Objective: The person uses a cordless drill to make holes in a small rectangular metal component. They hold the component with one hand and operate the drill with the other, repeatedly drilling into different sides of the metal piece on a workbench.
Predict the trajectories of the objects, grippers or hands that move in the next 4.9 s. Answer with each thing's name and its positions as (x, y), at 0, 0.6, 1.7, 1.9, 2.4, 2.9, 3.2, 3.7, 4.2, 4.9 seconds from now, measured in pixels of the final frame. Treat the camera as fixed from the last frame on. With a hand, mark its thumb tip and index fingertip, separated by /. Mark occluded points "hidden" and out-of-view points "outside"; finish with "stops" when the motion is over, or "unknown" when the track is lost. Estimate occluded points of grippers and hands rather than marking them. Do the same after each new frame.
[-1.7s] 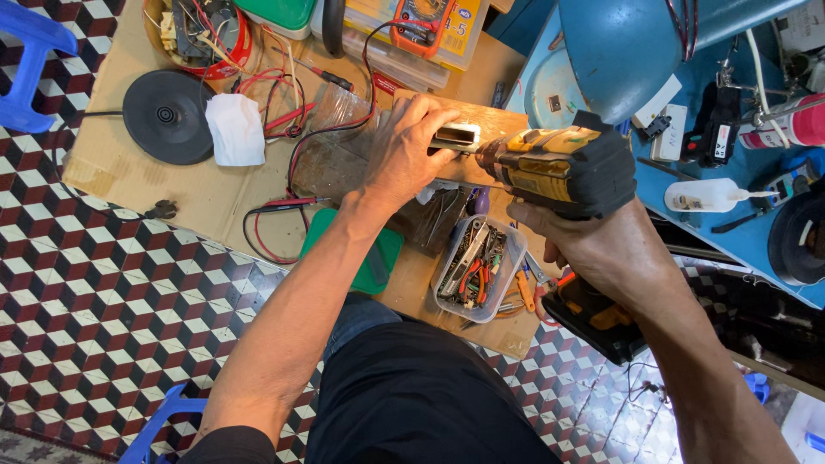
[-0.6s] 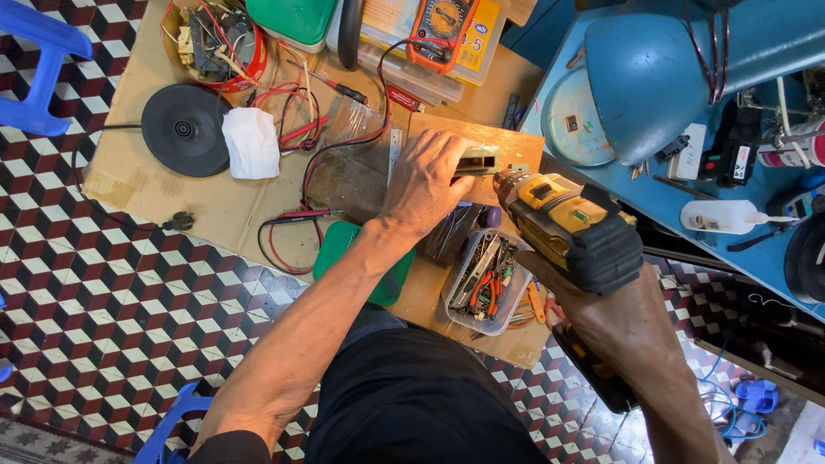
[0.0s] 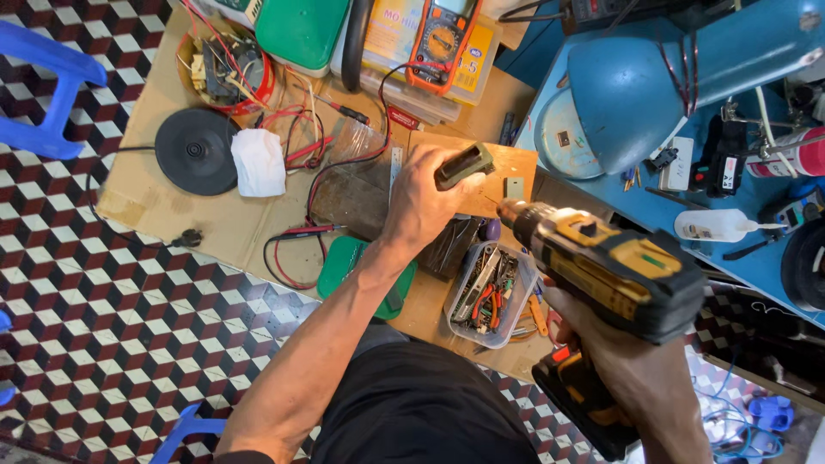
yellow and black cordless drill: (606, 277) (603, 290) (584, 312) (580, 304) (594, 317) (588, 304) (585, 308) (585, 305) (581, 306) (586, 296)
small rectangular metal component: (464, 166) (478, 193) (491, 172) (494, 174) (487, 176) (489, 178) (489, 178) (485, 176) (470, 169) (455, 191)
left hand: (477, 179)/(461, 153) (468, 166)/(490, 173) (487, 139)/(507, 144) (490, 141)/(509, 155) (490, 165)/(496, 159) (493, 167)/(496, 164) (490, 166)/(494, 163) (486, 163)/(490, 161) (466, 147)/(481, 142) (454, 211)/(487, 159)
right hand: (554, 295)/(553, 294) (565, 293)/(551, 278) (544, 307)/(542, 313) (545, 298)/(546, 293) (549, 307)/(545, 299) (541, 298)/(534, 293) (538, 302)/(528, 304) (535, 299)/(530, 287) (534, 302)/(527, 290) (547, 301)/(539, 298)

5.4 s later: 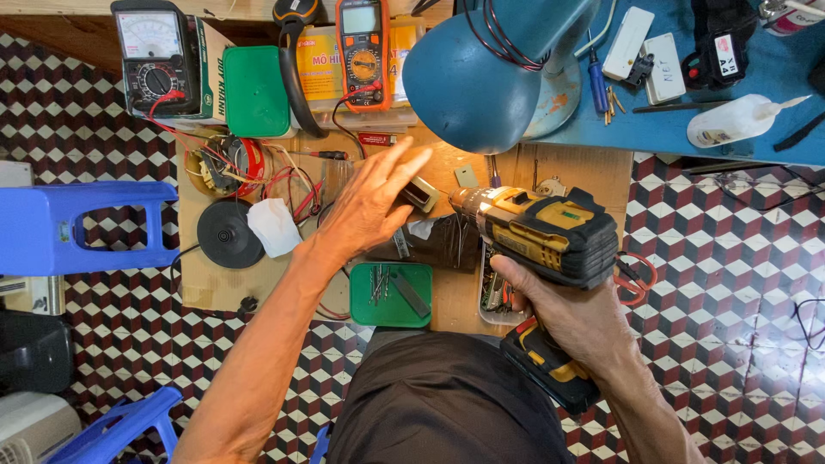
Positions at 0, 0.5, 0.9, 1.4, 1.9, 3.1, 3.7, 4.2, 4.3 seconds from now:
yellow and black cordless drill: (544, 245) (526, 232) (522, 226) (521, 227) (519, 223) (515, 212) (503, 188) (492, 180) (491, 180)
small rectangular metal component: (418, 193) (404, 185) (404, 185) (403, 185) (403, 185) (406, 184) (406, 188) (407, 177) (406, 177)
left hand: (409, 214)/(424, 151) (413, 209)/(395, 156) (413, 209)/(396, 158) (412, 209)/(396, 157) (412, 208)/(395, 157) (413, 207)/(396, 156) (416, 192)/(415, 171) (413, 191)/(419, 180) (414, 191)/(419, 179)
right hand: (502, 268)/(503, 269) (484, 248)/(490, 233) (479, 244)/(483, 227) (478, 247)/(472, 217) (480, 244)/(481, 223) (463, 246)/(472, 208) (464, 235)/(471, 211) (459, 232)/(474, 209) (457, 232)/(472, 209)

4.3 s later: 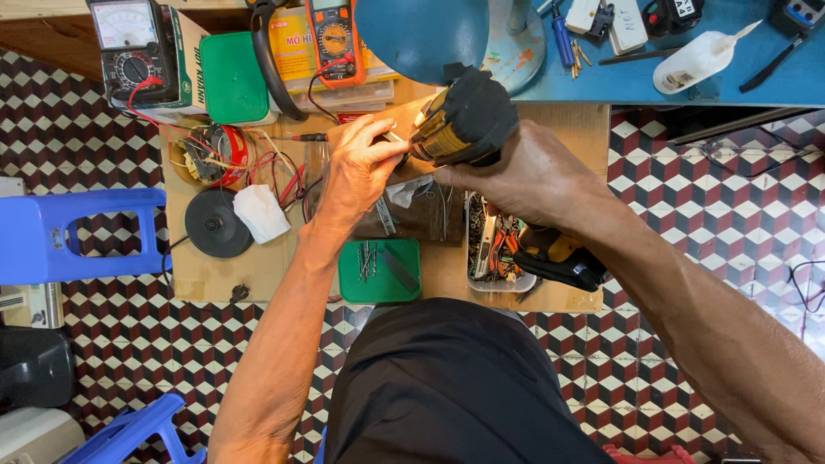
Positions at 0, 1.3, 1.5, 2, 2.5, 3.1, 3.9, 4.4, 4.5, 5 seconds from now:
right hand: (438, 179)/(454, 161) (447, 184)/(461, 170) (439, 183)/(450, 163) (440, 186)/(457, 168) (439, 188)/(468, 172) (436, 187)/(463, 169) (432, 186)/(454, 161) (431, 186)/(451, 166) (433, 184)/(457, 170) (428, 186)/(449, 162)

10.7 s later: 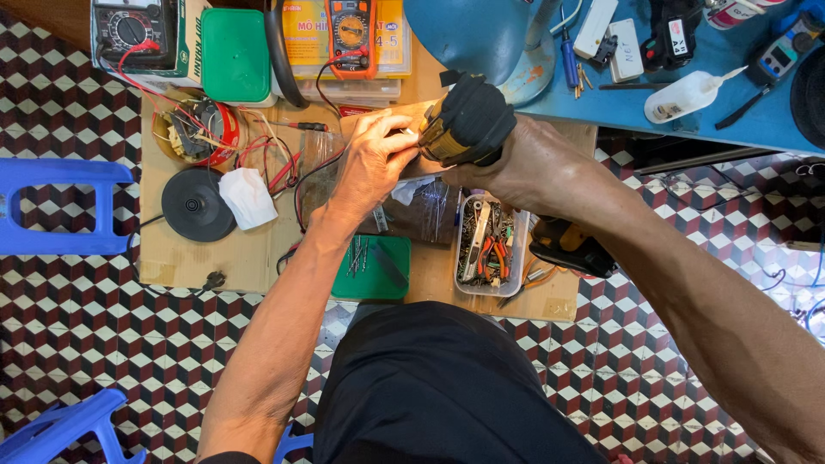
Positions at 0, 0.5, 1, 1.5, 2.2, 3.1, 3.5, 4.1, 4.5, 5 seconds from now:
yellow and black cordless drill: (469, 128) (471, 140) (553, 194) (576, 221) (552, 213) (548, 210) (549, 207) (551, 202) stops
small rectangular metal component: (401, 134) (400, 135) (412, 151) (393, 152) (408, 151) (408, 152) (408, 151) (411, 152) stops
left hand: (415, 152)/(417, 136) (415, 149)/(418, 135) (415, 170)/(422, 136) (372, 120)/(402, 120) (388, 123)/(415, 119) (391, 126)/(411, 126) (392, 124)/(413, 122) (397, 124)/(420, 117) (402, 123)/(424, 120) (404, 124)/(425, 120)
right hand: (446, 183)/(456, 163) (442, 188)/(462, 163) (509, 224)/(521, 194) (532, 238)/(521, 231) (504, 236)/(499, 234) (500, 232)/(494, 222) (502, 229)/(495, 219) (503, 224)/(501, 224) (505, 218)/(501, 218) (510, 221)/(507, 220)

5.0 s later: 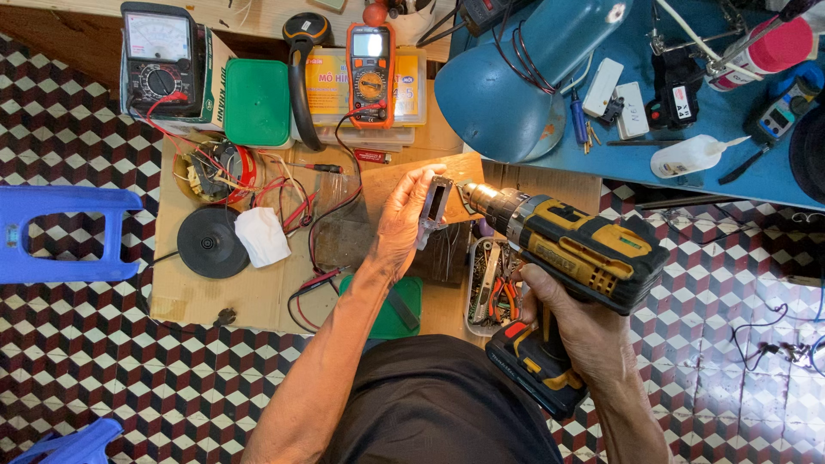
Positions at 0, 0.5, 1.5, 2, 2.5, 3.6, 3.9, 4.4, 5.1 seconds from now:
yellow and black cordless drill: (572, 255) (574, 258) (608, 280) (599, 275) (587, 270) (583, 271) (580, 271) (585, 272) (564, 216)
small rectangular metal component: (436, 202) (436, 203) (436, 194) (435, 181) (435, 181) (440, 188) (440, 190) (432, 190) (417, 200)
left hand: (425, 177)/(444, 172) (425, 178)/(444, 170) (421, 165)/(449, 161) (417, 155)/(439, 148) (417, 156)/(437, 153) (426, 158)/(444, 162) (425, 160)/(449, 159) (419, 163)/(444, 164) (417, 216)/(426, 181)
right hand: (531, 275)/(525, 272) (533, 274)/(527, 271) (555, 290)/(542, 276) (540, 289)/(529, 269) (532, 284)/(524, 266) (525, 291)/(516, 271) (523, 288)/(516, 273) (530, 288)/(523, 269) (514, 239)/(513, 215)

